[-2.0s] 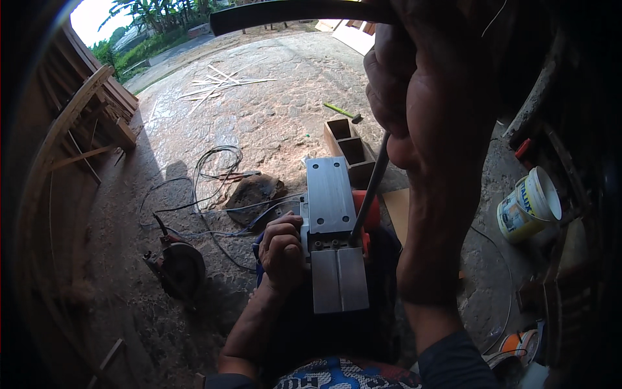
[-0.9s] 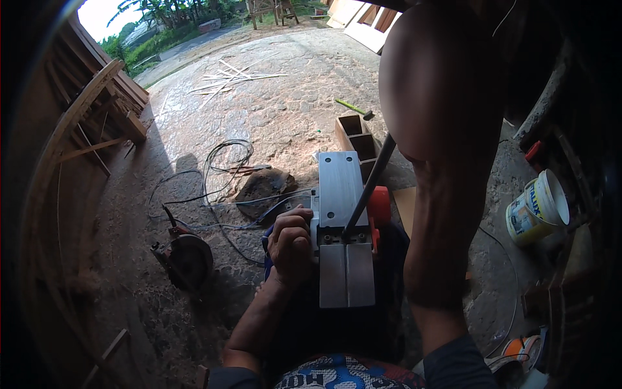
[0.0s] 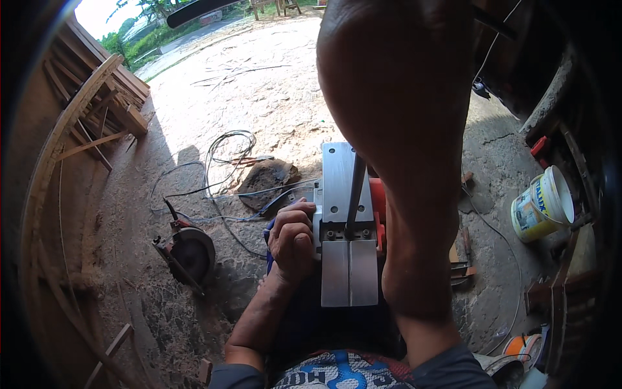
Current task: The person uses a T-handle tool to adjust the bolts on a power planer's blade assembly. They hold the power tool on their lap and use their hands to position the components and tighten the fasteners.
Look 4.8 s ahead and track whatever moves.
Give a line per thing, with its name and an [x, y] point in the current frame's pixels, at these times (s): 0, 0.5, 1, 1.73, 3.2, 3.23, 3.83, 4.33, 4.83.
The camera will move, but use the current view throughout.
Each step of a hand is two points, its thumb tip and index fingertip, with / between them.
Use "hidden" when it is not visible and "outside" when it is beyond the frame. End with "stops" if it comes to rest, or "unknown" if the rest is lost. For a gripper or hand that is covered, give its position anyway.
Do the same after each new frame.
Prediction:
red and silver power planer: [348, 226] [347, 225] [343, 225] [338, 242] [349, 223] [349, 224] [348, 224] [347, 223] [345, 204]
black T-handle wrench: [360, 165] [354, 145] [326, 180] [325, 225] [345, 132] [343, 136] [338, 153] [351, 134] [424, 193]
left hand: [304, 231]/[309, 232] [304, 232]/[309, 230] [306, 230]/[308, 231] [308, 229]/[309, 231] [312, 225]/[310, 233] [312, 225]/[311, 233] [311, 226]/[308, 235] [310, 225]/[308, 234] [305, 195]/[306, 202]
right hand: outside/[341, 13] outside outside/[316, 8] outside/[265, 17] [359, 137]/[340, 123] [357, 148]/[338, 133] [354, 172]/[335, 157] [364, 143]/[350, 132] [426, 204]/[426, 200]

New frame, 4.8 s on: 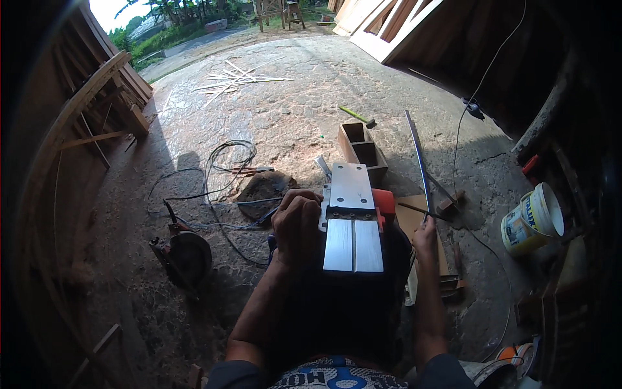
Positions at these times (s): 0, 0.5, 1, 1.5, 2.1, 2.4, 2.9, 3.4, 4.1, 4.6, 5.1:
red and silver power planer: [353, 214] [355, 220] [354, 224] [351, 225] [357, 203] stops
left hand: [317, 203]/[316, 210] [319, 208]/[317, 218] [318, 212]/[316, 222] [318, 206]/[314, 214] [321, 179]/[320, 192] [321, 180]/[318, 193] [321, 178]/[318, 191] [319, 177]/[319, 188] [317, 182]/[322, 186] [330, 193]/[325, 189] [324, 189]/[326, 183]
right hand: [423, 222]/[423, 218] [399, 233]/[396, 234] [341, 225]/[337, 219] [334, 216]/[340, 207] [379, 182]/[377, 192] [380, 186]/[378, 194] [380, 190]/[378, 193] stops

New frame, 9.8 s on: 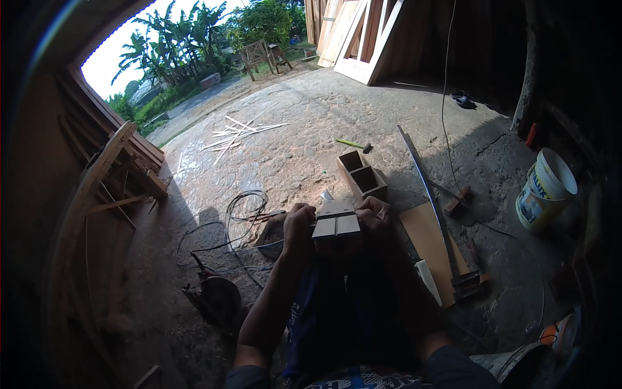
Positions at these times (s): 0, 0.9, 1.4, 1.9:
left hand: [314, 215]/[312, 217] [301, 217]/[306, 215] [303, 216]/[305, 211] [307, 221]/[310, 217]

